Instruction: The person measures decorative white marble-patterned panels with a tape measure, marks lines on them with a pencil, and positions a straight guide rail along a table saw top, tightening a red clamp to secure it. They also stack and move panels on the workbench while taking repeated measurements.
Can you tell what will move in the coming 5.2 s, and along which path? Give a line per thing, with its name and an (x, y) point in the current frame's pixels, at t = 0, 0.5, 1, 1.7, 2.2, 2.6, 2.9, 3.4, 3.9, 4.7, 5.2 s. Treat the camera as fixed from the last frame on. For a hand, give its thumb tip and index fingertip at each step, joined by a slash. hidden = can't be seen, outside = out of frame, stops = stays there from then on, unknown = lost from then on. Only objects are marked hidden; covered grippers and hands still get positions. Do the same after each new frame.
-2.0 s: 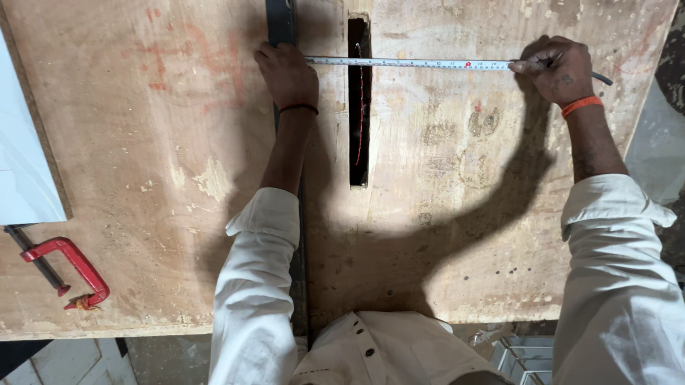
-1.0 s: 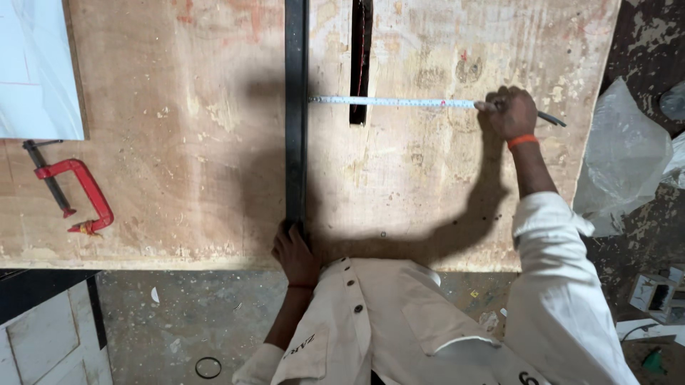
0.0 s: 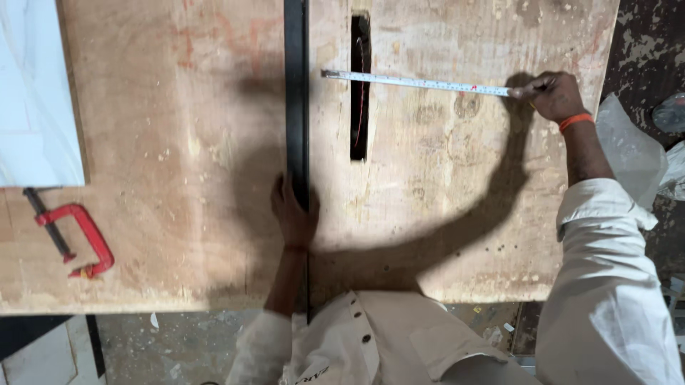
yellow tape measure: (544, 91) (521, 62) (519, 62) (519, 69) (519, 71) (520, 69) (521, 68) (520, 67) (527, 121) (501, 135) (503, 149)
long dark metal guide rail: (298, 102) (296, 117) (296, 115) (296, 113) (294, 115) (296, 117) (295, 119) (295, 122) (297, 96) (295, 83) (293, 86)
left hand: (313, 190)/(289, 171) (311, 58)/(315, 57) (308, 66)/(313, 43) (302, 48)/(293, 4) (300, 40)/(290, 7) (300, 45)/(294, 13) (305, 44)/(293, 27) (304, 43)/(295, 40) (316, 134)/(304, 118) (312, 155)/(299, 131) (312, 152)/(319, 136)
right hand: (504, 87)/(509, 88) (484, 60)/(492, 60) (482, 61)/(497, 59) (487, 69)/(500, 65) (488, 72)/(501, 69) (488, 69)/(498, 67) (488, 69)/(502, 67) (487, 66)/(498, 64) (492, 119)/(496, 114) (479, 133)/(483, 130) (479, 152)/(484, 147)

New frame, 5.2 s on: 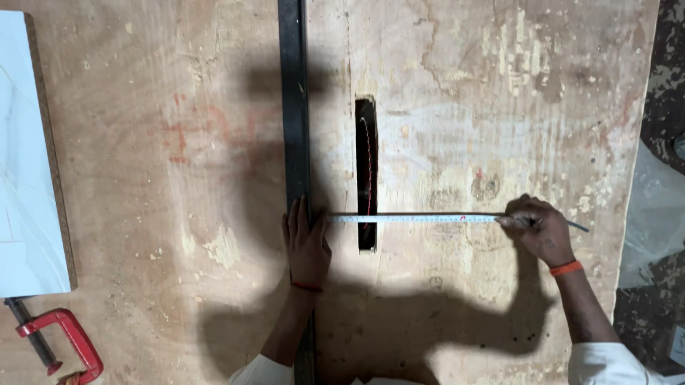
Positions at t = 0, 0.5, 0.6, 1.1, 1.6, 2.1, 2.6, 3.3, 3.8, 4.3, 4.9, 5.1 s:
yellow tape measure: (528, 221) (512, 213) (507, 211) (451, 210) (449, 213) (450, 215) (455, 220) (456, 219) (464, 141) (461, 132) (442, 262) (436, 274)
long dark metal guide rail: (296, 160) (299, 161) (298, 160) (300, 162) (301, 165) (302, 166) (301, 175) (300, 177) (298, 171) (297, 174) (300, 157) (298, 154)
left hand: (318, 229)/(325, 211) (320, 217)/(318, 209) (321, 218)/(318, 213) (321, 216)/(319, 207) (324, 221)/(322, 210) (324, 219)/(322, 211) (325, 225)/(324, 217) (323, 223)/(325, 212) (317, 222)/(304, 191) (323, 221)/(304, 192) (326, 200)/(302, 171) (325, 216)/(302, 188)
right hand: (500, 223)/(506, 217) (484, 216)/(490, 209) (481, 214)/(485, 208) (429, 214)/(438, 211) (426, 217)/(437, 214) (427, 217)/(437, 214) (429, 222)/(441, 218) (430, 221)/(437, 217) (440, 139)/(447, 141) (432, 135)/(443, 133) (432, 248)/(428, 249) (421, 262)/(420, 263)

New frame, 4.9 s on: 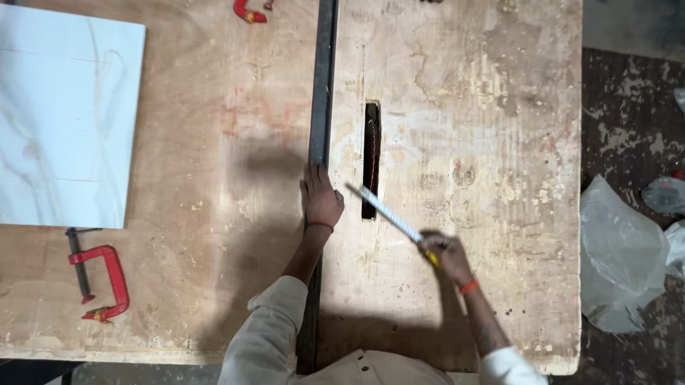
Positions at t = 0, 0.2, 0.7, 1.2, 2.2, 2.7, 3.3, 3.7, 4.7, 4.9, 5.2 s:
yellow tape measure: (431, 253) (426, 268) (401, 234) (394, 237) stops
left hand: (335, 192)/(319, 165) (334, 205)/(317, 179) (331, 228)/(336, 222) (335, 231)/(339, 227) stops
right hand: (423, 241)/(419, 243) (413, 257)/(412, 259) (392, 236)/(391, 228) (387, 234)/(387, 226) stops

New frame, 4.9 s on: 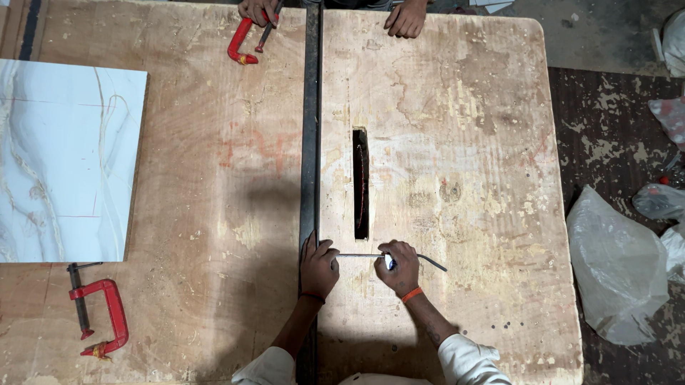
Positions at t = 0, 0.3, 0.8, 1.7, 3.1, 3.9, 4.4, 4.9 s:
yellow tape measure: (389, 261) (389, 262) (389, 262) (387, 250) (225, 301) (211, 286) stops
long dark metal guide rail: (310, 176) (310, 177) (310, 177) (312, 171) (325, 181) stops
red C-clamp: (98, 311) (98, 311) (98, 311) (98, 311) (99, 307) outside outside outside
left hand: (332, 259)/(335, 255) (332, 260)/(336, 256) (332, 260)/(336, 255) (336, 237)/(341, 232) (141, 305)/(112, 315) outside outside (318, 378)/(328, 375)
right hand: (382, 257)/(382, 249) (382, 257)/(381, 250) (382, 258)/(381, 249) (379, 242)/(379, 234) (237, 320)/(246, 307) outside outside outside/(342, 380)

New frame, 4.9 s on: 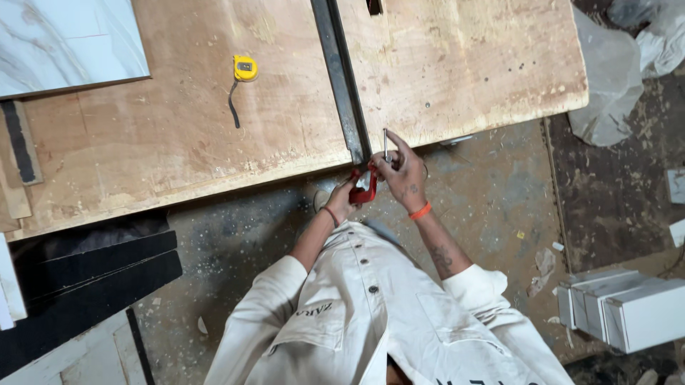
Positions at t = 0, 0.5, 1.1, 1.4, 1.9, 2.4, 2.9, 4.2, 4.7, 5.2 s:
red C-clamp: (365, 184) (368, 182) (365, 160) (361, 157) (363, 156) (362, 157) (359, 160) (357, 155) (357, 155) (351, 155)
left hand: (359, 171)/(367, 171) (354, 171)/(366, 167) (347, 144)/(363, 144) (352, 140)/(364, 139) (348, 141)/(362, 138) (348, 140)/(363, 139) (349, 138)/(358, 132) (341, 138)/(350, 130) (337, 139)/(348, 138) (333, 138)/(344, 136)
right hand: (377, 159)/(387, 131) (376, 162)/(382, 130) (365, 150)/(381, 149) (365, 148)/(356, 139) (373, 129)/(386, 137) (384, 139)/(364, 135) (362, 144)/(363, 132) (357, 121)/(352, 100) (361, 151)/(339, 136) (338, 143)/(329, 117)

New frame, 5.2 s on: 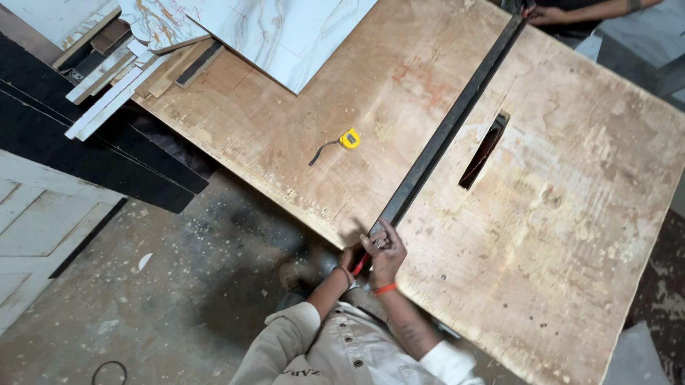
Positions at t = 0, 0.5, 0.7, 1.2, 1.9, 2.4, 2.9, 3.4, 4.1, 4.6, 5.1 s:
yellow tape measure: (350, 139) (350, 139) (350, 139) (350, 139) (350, 139) (350, 139) (350, 139) (350, 139) (339, 198) (312, 131) (469, 139)
red C-clamp: (364, 258) (360, 263) (367, 264) (377, 287) (363, 267) (363, 267) (363, 267) (363, 267) (363, 267) hidden hidden
large square marble-patterned panel: (284, 21) (284, 21) (284, 21) (284, 21) (289, 6) (278, 22) (293, 87) (309, 71) (363, 77) stops
small scalloped marble panel with red writing: (161, 19) (161, 19) (161, 19) (161, 19) (161, 19) (161, 19) (161, 19) (161, 19) (161, 19) (175, 17) (195, 0)
left hand: (365, 235)/(374, 241) (361, 244)/(369, 254) (349, 265)/(344, 272) (284, 136)/(283, 136) (269, 71)/(271, 71) (225, 48)/(235, 41) (218, 69)/(239, 59) (258, 65)/(267, 74) (236, 86)/(221, 77) (165, 55)/(134, 52) (182, 18)/(184, 17)
right hand: (361, 240)/(373, 219) (356, 249)/(354, 232) (388, 258)/(384, 241) (400, 293)/(409, 291) (388, 266)/(412, 270) (205, 132)/(235, 49) (288, 275)/(302, 218) (312, 181)/(349, 168) (359, 200)/(363, 198) (334, 138)/(333, 134) (456, 137)/(498, 134)

